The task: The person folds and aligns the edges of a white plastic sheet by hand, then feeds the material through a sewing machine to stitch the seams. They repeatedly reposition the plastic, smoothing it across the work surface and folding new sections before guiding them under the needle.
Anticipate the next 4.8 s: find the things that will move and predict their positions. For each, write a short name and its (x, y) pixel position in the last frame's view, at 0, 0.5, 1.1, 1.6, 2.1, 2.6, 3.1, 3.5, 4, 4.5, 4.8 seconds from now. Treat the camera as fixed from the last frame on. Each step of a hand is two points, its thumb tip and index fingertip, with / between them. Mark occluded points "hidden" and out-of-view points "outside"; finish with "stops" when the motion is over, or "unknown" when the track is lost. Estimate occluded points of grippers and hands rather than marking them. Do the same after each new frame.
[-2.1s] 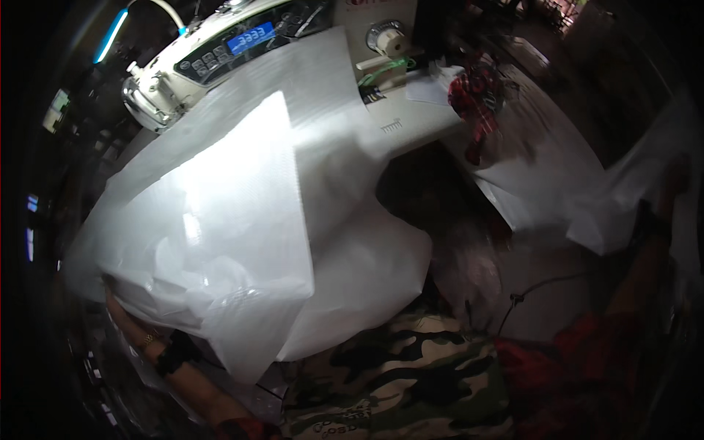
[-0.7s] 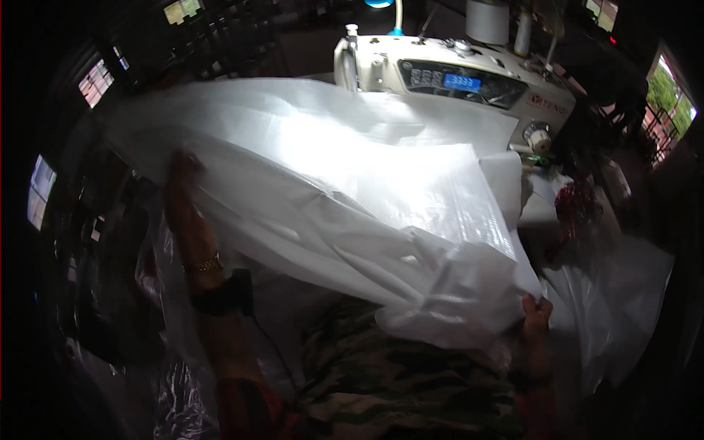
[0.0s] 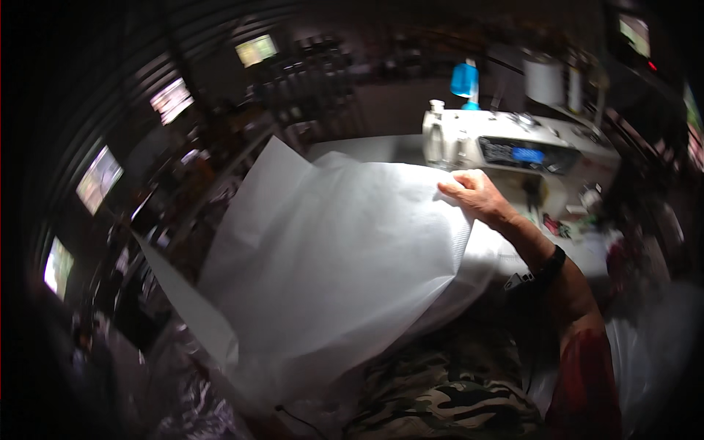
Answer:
white plastic sheet: (336, 264) (317, 270) (310, 272) (326, 280) (326, 285) (343, 301) (381, 283) (373, 273) (399, 287) (375, 269) (378, 280)
left hand: (213, 300)/(207, 286) (233, 380)/(234, 372) (238, 398)/(241, 385) (242, 383)/(242, 371) (230, 341)/(232, 330) (214, 331)/(215, 318) (340, 254)/(336, 243) (255, 197)/(238, 197) (445, 244)/(447, 225) (446, 272)/(443, 268) (432, 262)/(434, 254)
right hand: (439, 185)/(447, 198) (460, 231)/(464, 233) (427, 210)/(435, 215) (437, 227)/(429, 213) (431, 214)/(433, 222) (447, 234)/(459, 238) (453, 236)/(456, 242) (464, 288)/(467, 289) (441, 228)/(447, 236) (476, 217)/(471, 214) (462, 222)/(464, 217)

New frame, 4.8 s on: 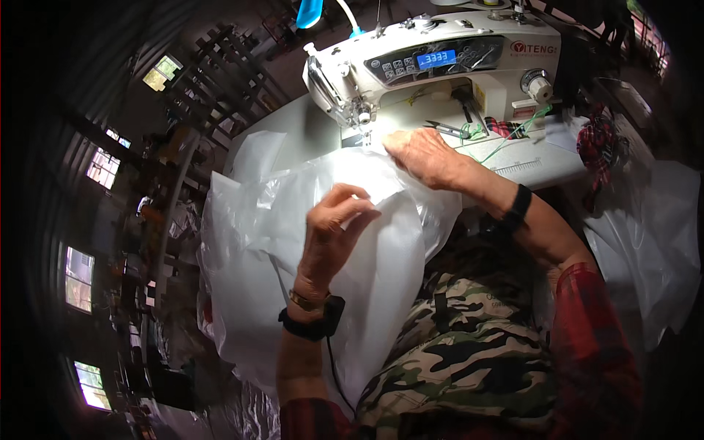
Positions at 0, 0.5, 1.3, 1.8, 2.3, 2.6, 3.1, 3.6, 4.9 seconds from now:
white plastic sheet: (324, 258) (332, 285) (336, 290) (336, 295) (333, 281) (333, 256) (337, 242) (334, 237) (359, 252)
left hand: (373, 217)/(370, 209) (354, 214)/(344, 208) (361, 196)/(350, 196) (358, 197)/(347, 197) (353, 165)/(340, 169) (328, 136)/(319, 147) (296, 106)/(296, 120) (329, 89)/(318, 108) (355, 132)/(345, 141)
right hand: (395, 158)/(396, 151) (403, 182)/(402, 180) (393, 198)/(392, 180) (390, 188)/(387, 176) (392, 163)/(396, 144) (376, 237)/(387, 215) (403, 222)/(399, 229) (366, 284)/(356, 261) (400, 188)/(414, 154)

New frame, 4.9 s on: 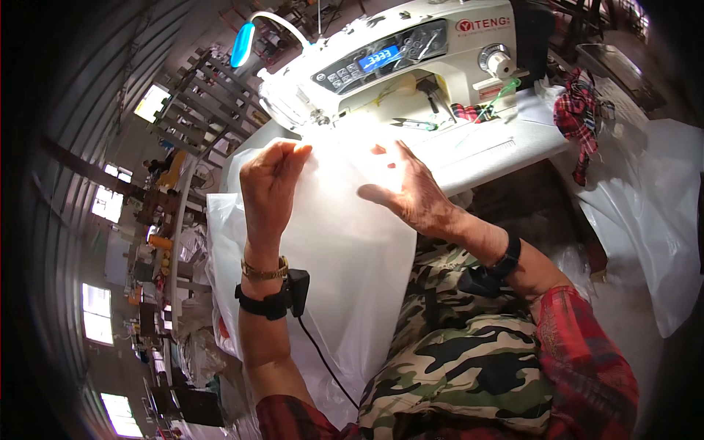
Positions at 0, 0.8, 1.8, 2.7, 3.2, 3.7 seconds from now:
white plastic sheet: (328, 258) (330, 265) (329, 266) (329, 251) (324, 264) (311, 258)
left hand: (308, 147)/(302, 157) (346, 157)/(344, 169) (339, 155)/(338, 159) (336, 151)/(341, 160) (346, 154)/(344, 155) (353, 154)/(350, 151)
right hand: (358, 193)/(377, 155) (363, 190)/(366, 183) (384, 214)/(385, 191) (362, 180)/(356, 151) (359, 158)/(363, 160) (364, 159)/(359, 157)

